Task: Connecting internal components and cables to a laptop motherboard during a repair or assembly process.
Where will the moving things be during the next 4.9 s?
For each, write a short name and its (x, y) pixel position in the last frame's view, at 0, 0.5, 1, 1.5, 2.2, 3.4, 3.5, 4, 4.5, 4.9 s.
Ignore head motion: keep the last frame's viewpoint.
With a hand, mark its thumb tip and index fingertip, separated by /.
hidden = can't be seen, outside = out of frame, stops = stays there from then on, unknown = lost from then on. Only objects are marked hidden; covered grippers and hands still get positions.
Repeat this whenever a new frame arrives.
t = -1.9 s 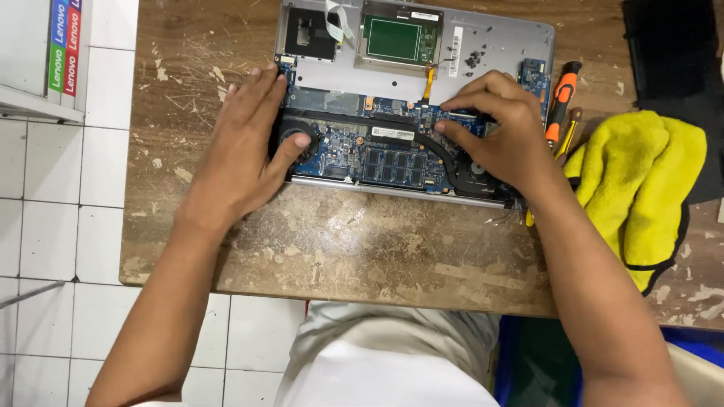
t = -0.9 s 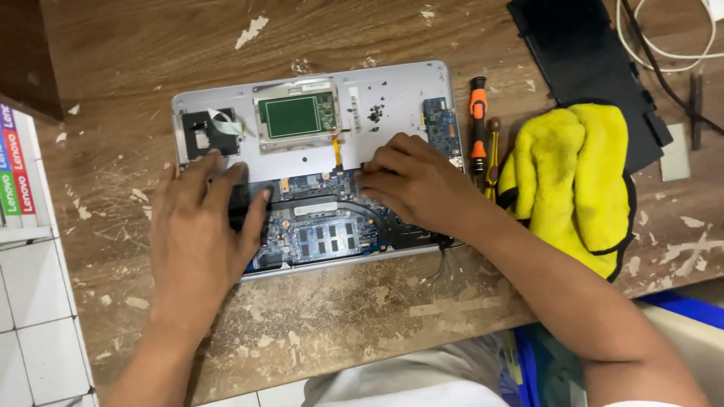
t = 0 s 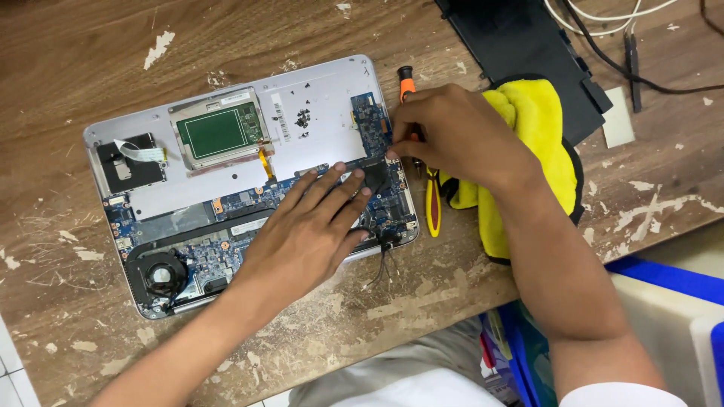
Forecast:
open silver laptop with blue motherboard: (251, 184) (287, 171) (389, 176) (413, 199) (374, 198) (195, 242) stops
left hand: (364, 236)/(365, 191) (314, 236)/(313, 214) (265, 222)/(251, 191) (300, 262)/(299, 218) (313, 275)/(270, 220) (296, 283)/(264, 211) (296, 282)/(264, 210) (295, 283)/(267, 209) (292, 254)/(283, 225) (306, 229)/(296, 212)
right hand: (391, 154)/(402, 147) (426, 152)/(436, 143) (496, 190)/(509, 168) (519, 203)/(543, 176) (485, 185)/(502, 157) (347, 171)/(349, 160) (345, 175)/(348, 163) (340, 192)/(343, 174) (328, 209)/(334, 199) (331, 213)/(332, 205)

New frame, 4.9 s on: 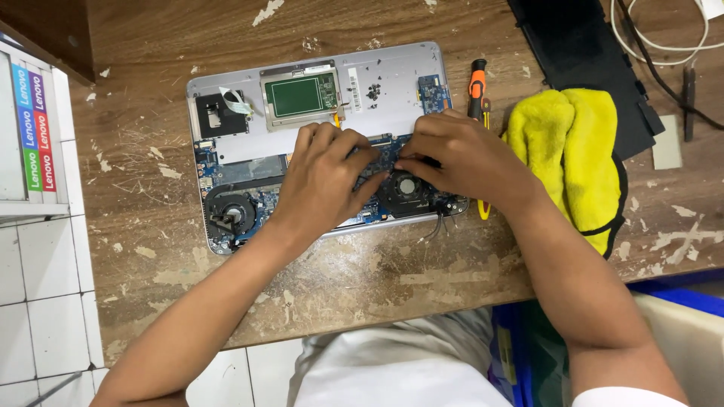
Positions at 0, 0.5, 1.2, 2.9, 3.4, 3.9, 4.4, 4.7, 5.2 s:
left hand: (379, 176)/(374, 159) (382, 173)/(381, 169) (349, 189)/(353, 162) (371, 193)/(371, 187) (367, 190)/(366, 186) (370, 185)/(369, 183) (371, 185)/(372, 177) (371, 185)/(373, 178) (358, 177)/(359, 169)

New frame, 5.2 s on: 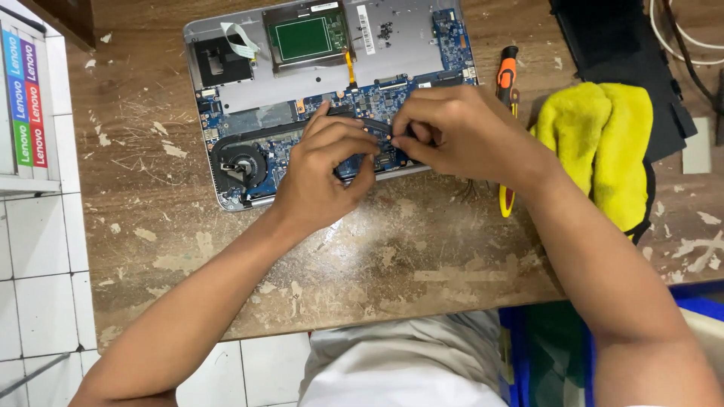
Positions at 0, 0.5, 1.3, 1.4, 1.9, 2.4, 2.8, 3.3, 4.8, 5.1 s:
right hand: (399, 141)/(403, 140) (398, 160)/(396, 156) (401, 163)/(394, 167) (402, 162)/(396, 169) (397, 168)/(392, 166) (400, 169)/(398, 164) (400, 168)/(399, 164) (397, 164)/(393, 160) (401, 170)/(397, 165) (403, 169)/(397, 165)

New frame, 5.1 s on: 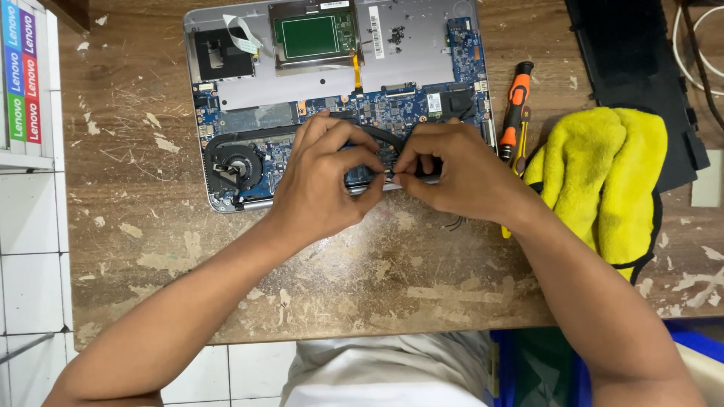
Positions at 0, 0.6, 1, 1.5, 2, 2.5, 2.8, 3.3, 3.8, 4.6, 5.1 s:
left hand: (380, 178)/(376, 173) (378, 179)/(378, 174) (379, 177)/(379, 173) (381, 178)/(378, 174) (379, 177)/(377, 175) (367, 172)/(382, 163) (356, 181)/(371, 183) (376, 182)/(374, 164) (378, 171)/(371, 172) (377, 167)/(379, 169) (376, 178)/(379, 167)
right hand: (403, 181)/(398, 177) (403, 186)/(392, 185) (403, 184)/(396, 182) (408, 187)/(401, 181) (405, 184)/(402, 186) (403, 189)/(401, 171) (417, 183)/(415, 168) (399, 176)/(421, 175) (400, 179)/(424, 182) stops

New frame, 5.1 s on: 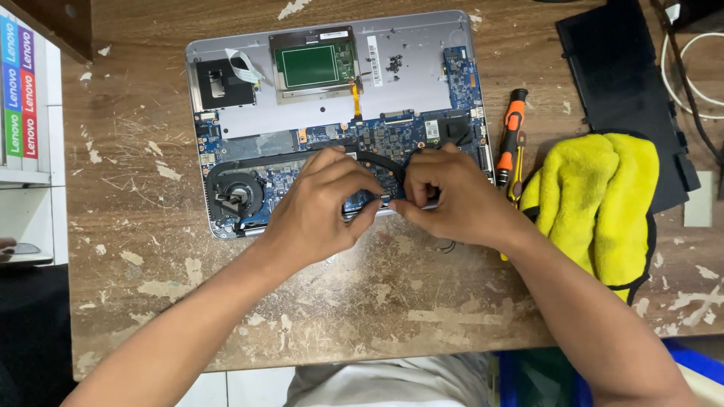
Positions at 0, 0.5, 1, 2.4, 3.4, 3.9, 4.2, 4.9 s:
left hand: (376, 204)/(378, 194) (375, 204)/(378, 194) (376, 202)/(377, 195) (381, 204)/(377, 202) (367, 218)/(377, 210) (365, 223)/(372, 219) (366, 221)/(373, 215) (284, 199)/(277, 195)
right hand: (396, 205)/(423, 209) (398, 205)/(424, 210) (398, 204)/(418, 206) (404, 207)/(409, 211) (400, 197)/(405, 200) (398, 196)/(404, 200) (397, 198)/(402, 198) (394, 198)/(398, 197)

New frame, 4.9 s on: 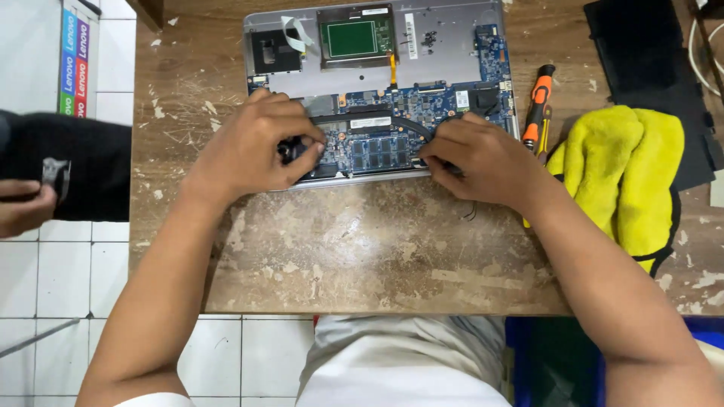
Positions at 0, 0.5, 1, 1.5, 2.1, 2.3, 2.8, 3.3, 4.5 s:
yellow and red pry tool: (541, 156) (541, 156) (541, 156) (541, 156) (541, 156) (545, 173) (544, 177) (520, 109) (360, 180)
left hand: (325, 153)/(319, 149) (343, 187)/(339, 167) (350, 183)/(347, 175) (348, 181)/(347, 174) (355, 192)/(355, 173) (352, 193)/(350, 177) (341, 188)/(344, 177) (341, 184)/(347, 178) (336, 178)/(339, 179)
right hand: (424, 161)/(428, 160) (447, 143)/(445, 141) (472, 131)/(465, 129) (470, 131)/(468, 129) (557, 134)/(578, 136) (536, 138)/(569, 139) (541, 156)/(550, 139) (513, 112)/(535, 81) (377, 184)/(382, 191)

